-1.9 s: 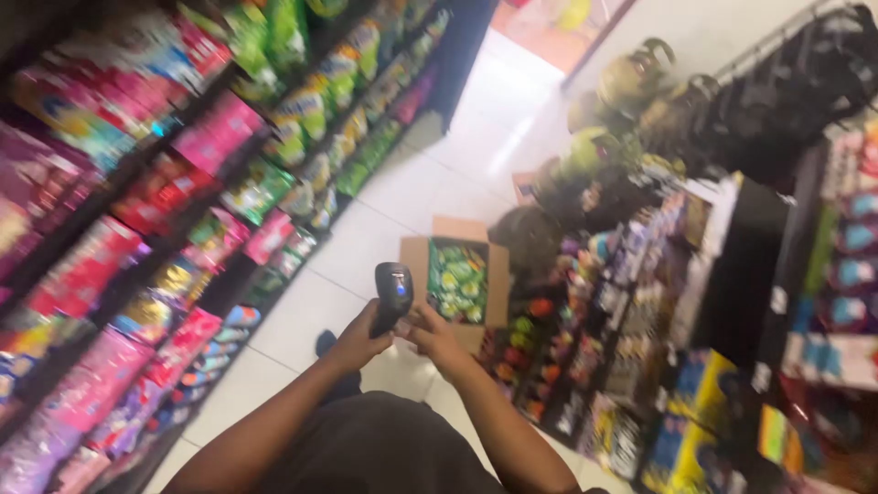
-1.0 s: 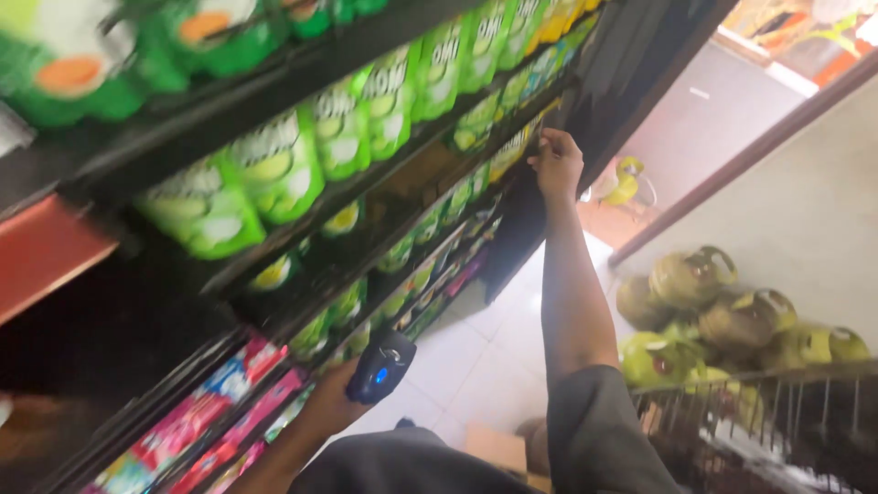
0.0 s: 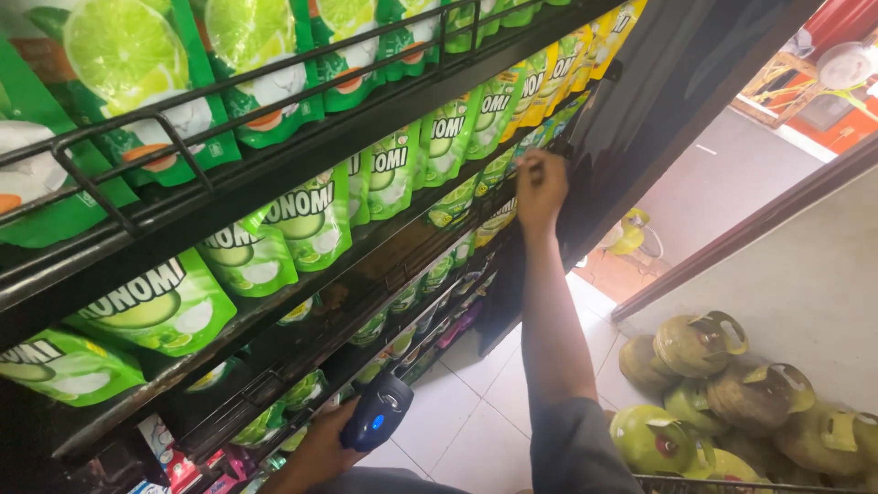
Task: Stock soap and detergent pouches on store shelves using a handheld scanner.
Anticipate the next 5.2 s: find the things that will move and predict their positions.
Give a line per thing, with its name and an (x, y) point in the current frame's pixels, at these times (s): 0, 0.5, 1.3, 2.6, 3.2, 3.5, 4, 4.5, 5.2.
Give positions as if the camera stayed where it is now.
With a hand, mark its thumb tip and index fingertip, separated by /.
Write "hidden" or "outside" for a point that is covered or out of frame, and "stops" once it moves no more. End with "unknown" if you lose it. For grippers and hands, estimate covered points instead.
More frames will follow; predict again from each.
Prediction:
black handheld barcode scanner: (377, 413) (381, 416) (370, 445) outside outside outside outside outside outside
left hand: (375, 445)/(378, 400) (375, 449)/(381, 407) (365, 487)/(369, 435) outside outside outside outside outside outside
right hand: (521, 159)/(527, 151) (481, 178)/(485, 174) (512, 220)/(511, 218) outside outside outside outside outside outside

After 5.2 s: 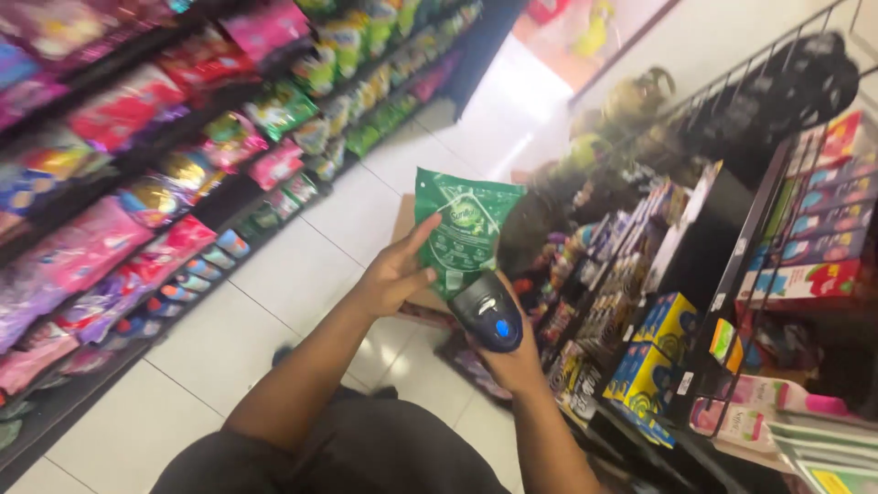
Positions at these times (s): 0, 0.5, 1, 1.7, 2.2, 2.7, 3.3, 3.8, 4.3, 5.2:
black handheld barcode scanner: (488, 313) (418, 350) (463, 329) (516, 351) (484, 375) (560, 343) (481, 288) (449, 274) (404, 187) outside
green dish soap pouch: (464, 231) (390, 215) (426, 286) (391, 332) (383, 329) (369, 297) (412, 397) (424, 349) (353, 241) outside
left hand: (435, 276)/(438, 216) (401, 255)/(337, 140) (409, 300)/(419, 225) (412, 321)/(382, 207) (368, 271)/(396, 180) (366, 243)/(344, 146) (408, 311)/(466, 305) (432, 295)/(458, 292) (381, 214)/(404, 215) outside
right hand: (468, 338)/(482, 282) (402, 358)/(418, 288) (443, 370)/(482, 267) (474, 385)/(521, 292) (495, 414)/(500, 373) (513, 385)/(526, 319) (482, 315)/(495, 283) (450, 309)/(454, 284) (391, 231)/(397, 178) (463, 7)/outside

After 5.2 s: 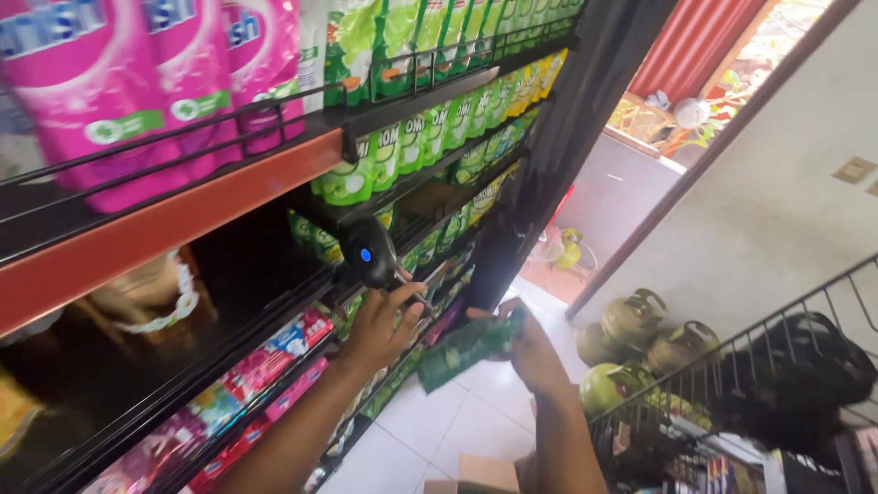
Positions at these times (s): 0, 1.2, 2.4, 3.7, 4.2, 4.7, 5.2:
black handheld barcode scanner: (372, 255) (447, 283) (445, 292) (398, 459) outside outside outside
green dish soap pouch: (469, 349) (439, 185) (461, 175) (461, 175) hidden hidden hidden
left hand: (420, 309)/(418, 286) (432, 328)/(457, 313) (431, 339)/(455, 319) outside/(380, 456) outside outside outside
right hand: (496, 332)/(500, 321) (442, 174)/(444, 175) (464, 173)/(466, 168) (430, 484)/(429, 478) outside outside outside

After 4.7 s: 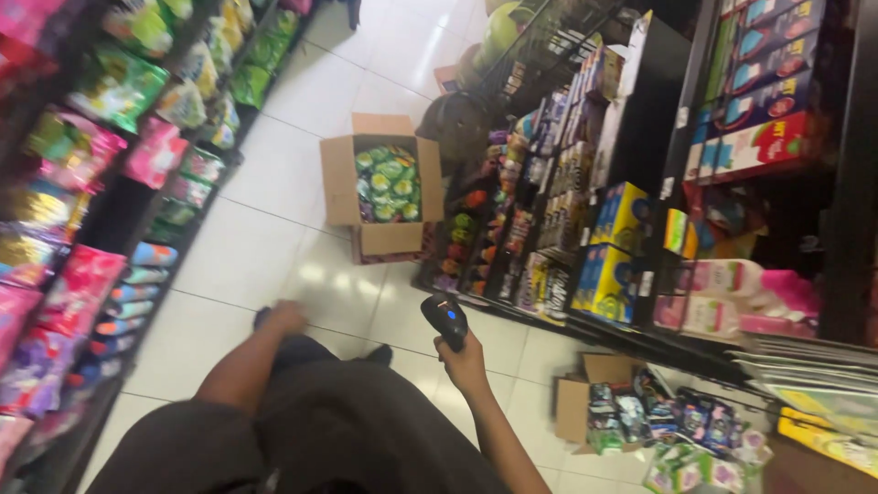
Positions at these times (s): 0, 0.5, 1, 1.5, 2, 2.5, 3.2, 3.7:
black handheld barcode scanner: (444, 320) (452, 298) (463, 284) (466, 266) (449, 239) (493, 339) (509, 391) (476, 470)
green dish soap pouch: hidden hidden (398, 188) (391, 188) (393, 226) (404, 325) (415, 361) (403, 351)
left hand: (307, 320)/(305, 317) (379, 252)/(378, 242) (422, 207)/(414, 196) (402, 198)/(393, 199) (409, 251)/(403, 229) (424, 336)/(417, 311) (376, 338)/(428, 324) (379, 347)/(416, 284)
right hand: (436, 339)/(439, 329) (445, 315)/(450, 311) (452, 296)/(457, 296) (456, 283)/(458, 280) (429, 257)/(439, 235) (448, 355)/(472, 321) (471, 411)/(477, 388) (483, 493)/(489, 463)

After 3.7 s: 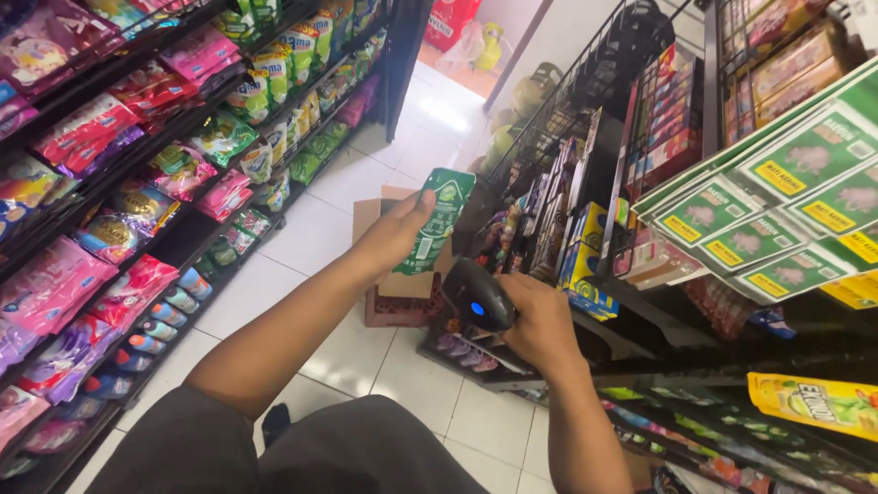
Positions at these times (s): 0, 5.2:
black handheld barcode scanner: (477, 296) (454, 207)
left hand: (427, 191)/(447, 188) outside
right hand: (480, 321)/(487, 287) (435, 229)/(441, 218)

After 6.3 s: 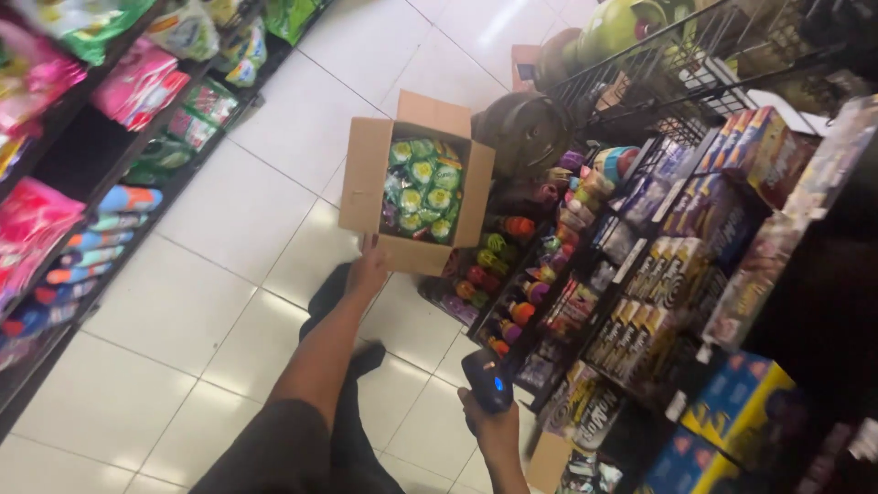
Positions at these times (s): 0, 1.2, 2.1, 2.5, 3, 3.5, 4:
black handheld barcode scanner: (487, 380) (484, 368) outside outside outside outside outside
green dish soap pouch: hidden (428, 239) outside hidden hidden outside outside
left hand: (388, 254)/(383, 247) (420, 258)/(422, 242) outside unknown
right hand: (463, 391)/(470, 394) (456, 381)/(468, 371) outside outside outside outside outside

